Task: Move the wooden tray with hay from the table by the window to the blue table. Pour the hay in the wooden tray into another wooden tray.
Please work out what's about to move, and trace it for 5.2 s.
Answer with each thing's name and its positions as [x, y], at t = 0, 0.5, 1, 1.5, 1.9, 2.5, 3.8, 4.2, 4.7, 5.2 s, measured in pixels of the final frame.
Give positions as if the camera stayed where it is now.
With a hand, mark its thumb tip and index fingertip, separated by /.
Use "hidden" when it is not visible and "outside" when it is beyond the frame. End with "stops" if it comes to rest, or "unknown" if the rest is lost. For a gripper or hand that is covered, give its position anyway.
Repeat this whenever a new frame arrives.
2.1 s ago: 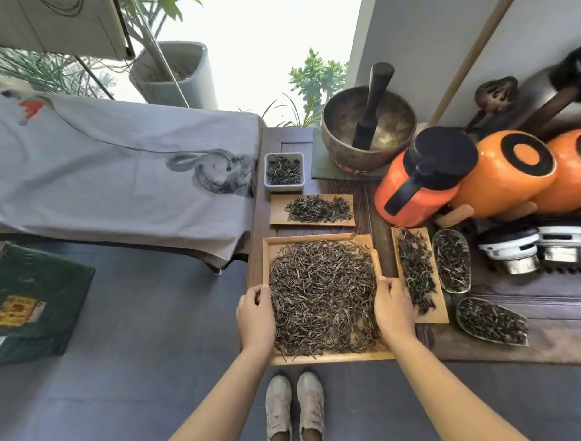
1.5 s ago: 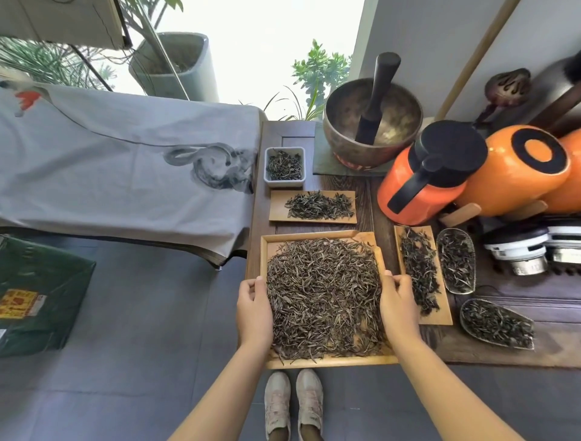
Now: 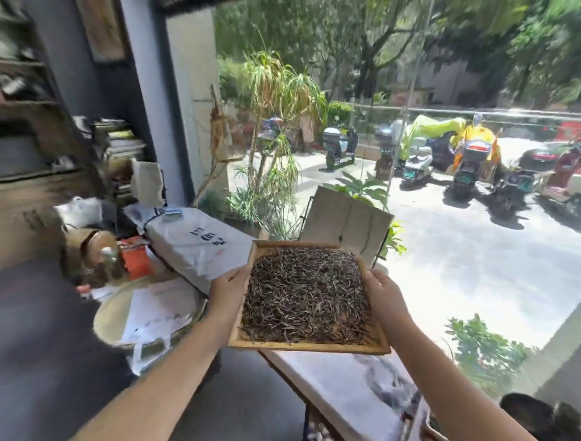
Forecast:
square wooden tray with notched corner: [307, 296] [72, 249] outside outside outside outside hidden hidden hidden hidden
pile of hay-like dried tea leaves: [306, 295] [68, 248] outside outside outside outside hidden hidden hidden hidden
left hand: [247, 262]/[250, 265] outside outside outside outside unknown
right hand: [364, 270]/[354, 276] [136, 211]/[136, 221] outside outside outside outside unknown

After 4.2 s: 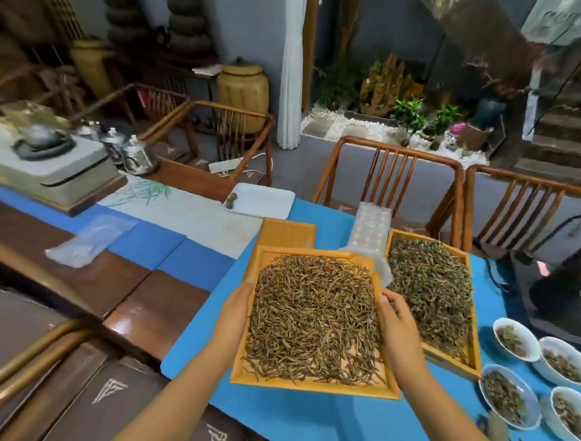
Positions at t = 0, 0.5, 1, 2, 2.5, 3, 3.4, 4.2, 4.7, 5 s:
square wooden tray with notched corner: [315, 320] [256, 314] [239, 323] [224, 337] [216, 357] [213, 369] [220, 374] [223, 383] stops
pile of hay-like dried tea leaves: [314, 318] [255, 314] [238, 323] [224, 337] [217, 355] [219, 366] [228, 369] [232, 377] stops
flat rectangular wooden tray: [284, 238] [284, 238] [284, 238] [292, 305] [288, 317] [283, 332] stops
left hand: [253, 277]/[267, 281] [195, 297]/[211, 302] [178, 313]/[196, 318] [167, 313]/[182, 319] [167, 320]/[181, 329] [168, 325]/[180, 336] [175, 331]/[188, 344] [178, 339]/[190, 350] [177, 341]/[190, 356] [179, 342]/[192, 356]
right hand: [380, 297]/[370, 294] [301, 282]/[294, 279] [287, 307]/[280, 294] [268, 390]/[262, 355] unknown

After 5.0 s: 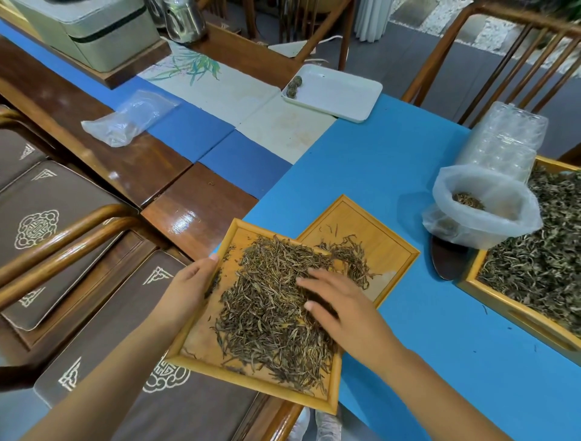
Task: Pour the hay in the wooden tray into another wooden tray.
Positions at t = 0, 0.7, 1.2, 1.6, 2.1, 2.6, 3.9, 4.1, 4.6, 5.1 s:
square wooden tray with notched corner: [265, 313] [261, 317] [254, 321] [258, 322] [250, 323] [243, 328] [246, 326] [245, 327] [239, 332] [241, 332]
pile of hay-like dried tea leaves: [275, 307] [282, 309] [275, 317] [276, 317] [272, 316] [269, 321] [288, 308] [289, 305] [293, 298] [317, 275]
left hand: [215, 252]/[232, 270] [212, 255]/[229, 267] [203, 260]/[222, 273] [206, 259]/[222, 273] [200, 261]/[217, 275] [191, 265]/[208, 278] [195, 264]/[213, 273] [193, 263]/[212, 273] [190, 269]/[209, 280] [192, 267]/[209, 280]
right hand: [306, 300]/[295, 276] [322, 294]/[310, 277] [336, 275]/[329, 259] [290, 287]/[277, 266] [313, 293]/[299, 278] [329, 279]/[319, 265] [317, 284]/[302, 268] [322, 279]/[309, 264] [339, 266]/[325, 253] [289, 316]/[273, 298]

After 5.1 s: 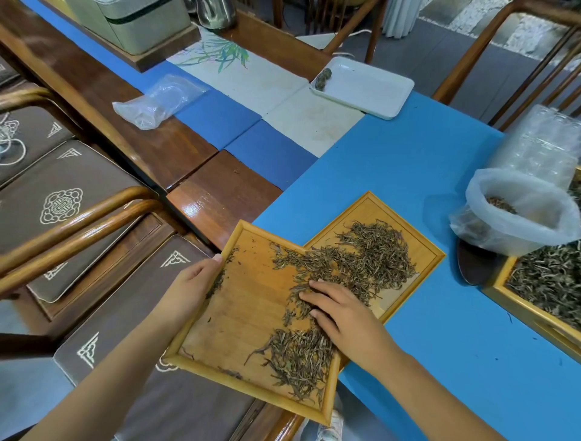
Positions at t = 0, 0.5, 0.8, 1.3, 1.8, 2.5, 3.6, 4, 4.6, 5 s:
square wooden tray with notched corner: [265, 319] [258, 323] [255, 324] [264, 325] [254, 316] [258, 314] [261, 313] [254, 317] [244, 321] [246, 319]
pile of hay-like dried tea leaves: [350, 268] [364, 259] [365, 254] [373, 252] stops
left hand: [220, 252]/[236, 266] [214, 254]/[230, 268] [210, 256]/[227, 271] [221, 255]/[237, 270] [209, 251]/[226, 265] [214, 247]/[230, 260] [217, 245]/[234, 256] [214, 247]/[231, 258] [207, 254]/[224, 270] [207, 250]/[225, 263]
right hand: [312, 307]/[297, 289] [337, 292]/[321, 277] [354, 282]/[339, 267] [286, 276]/[272, 258] [331, 284]/[319, 268] [351, 288]/[344, 274] [319, 329]/[305, 312] [332, 301]/[321, 288] [325, 293]/[314, 279] [331, 296]/[323, 282]

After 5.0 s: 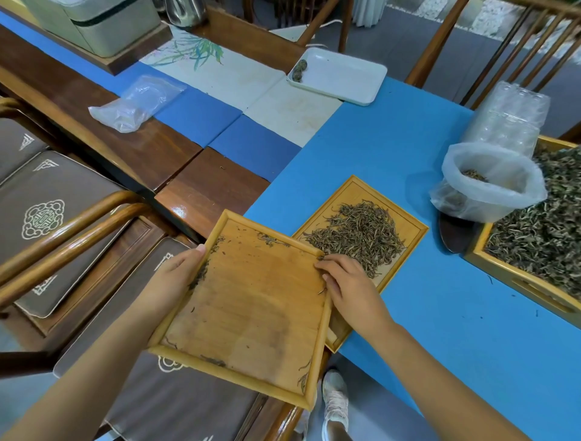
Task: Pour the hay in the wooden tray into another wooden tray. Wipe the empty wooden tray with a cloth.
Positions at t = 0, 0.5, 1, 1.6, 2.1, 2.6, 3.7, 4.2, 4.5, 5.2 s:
square wooden tray with notched corner: [248, 304] [254, 305] [281, 296] [364, 297] [422, 330] [420, 343] [305, 294] [287, 285] [285, 276] [286, 283]
gray-brown cloth: hidden hidden outside outside outside outside [270, 217] [293, 224] [330, 233] [271, 203]
left hand: [203, 242]/[222, 252] [206, 245]/[223, 259] [237, 230]/[250, 243] [331, 226]/[331, 236] [393, 260]/[374, 257] [390, 272]/[377, 269] [252, 235]/[257, 254] [233, 229]/[243, 254] [228, 224]/[235, 242] [232, 224]/[248, 247]
right hand: [326, 276]/[317, 264] [344, 264]/[335, 255] [385, 261]/[373, 250] [495, 306]/[481, 291] outside outside [275, 229]/[266, 194] [303, 242]/[293, 209] [338, 250]/[330, 218] [285, 214]/[268, 182]

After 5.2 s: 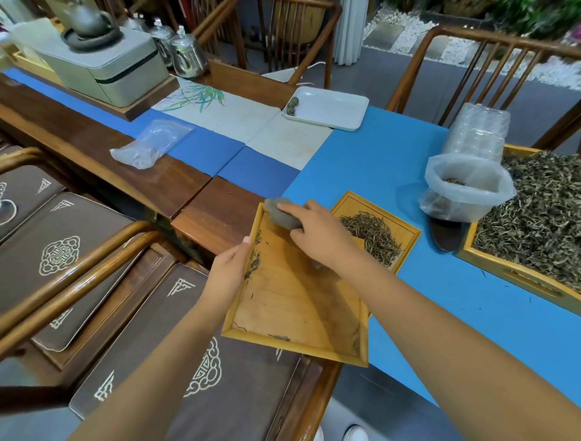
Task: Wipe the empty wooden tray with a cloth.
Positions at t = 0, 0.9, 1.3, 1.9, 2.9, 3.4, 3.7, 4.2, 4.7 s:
square wooden tray with notched corner: [299, 285] [301, 274] [296, 272] [301, 266] [299, 265] [285, 267] [289, 276] [288, 286] [288, 281]
gray-brown cloth: [282, 213] [262, 276] [291, 304] [259, 304] [294, 301] [327, 309] [328, 286] [352, 243] [296, 308]
left hand: [248, 235]/[262, 256] [254, 229]/[254, 243] [245, 226]/[259, 246] [251, 227]/[263, 248] [243, 228]/[258, 245] [230, 228]/[237, 248] [239, 227]/[243, 248] [241, 231]/[245, 253] [240, 231]/[247, 252]
right hand: [293, 224]/[277, 198] [276, 282]/[246, 269] [309, 300]/[279, 296] [273, 305]/[242, 301] [311, 310]/[282, 290] [344, 316]/[313, 301] [347, 295]/[319, 278] [367, 253]/[349, 231] [313, 317]/[283, 296]

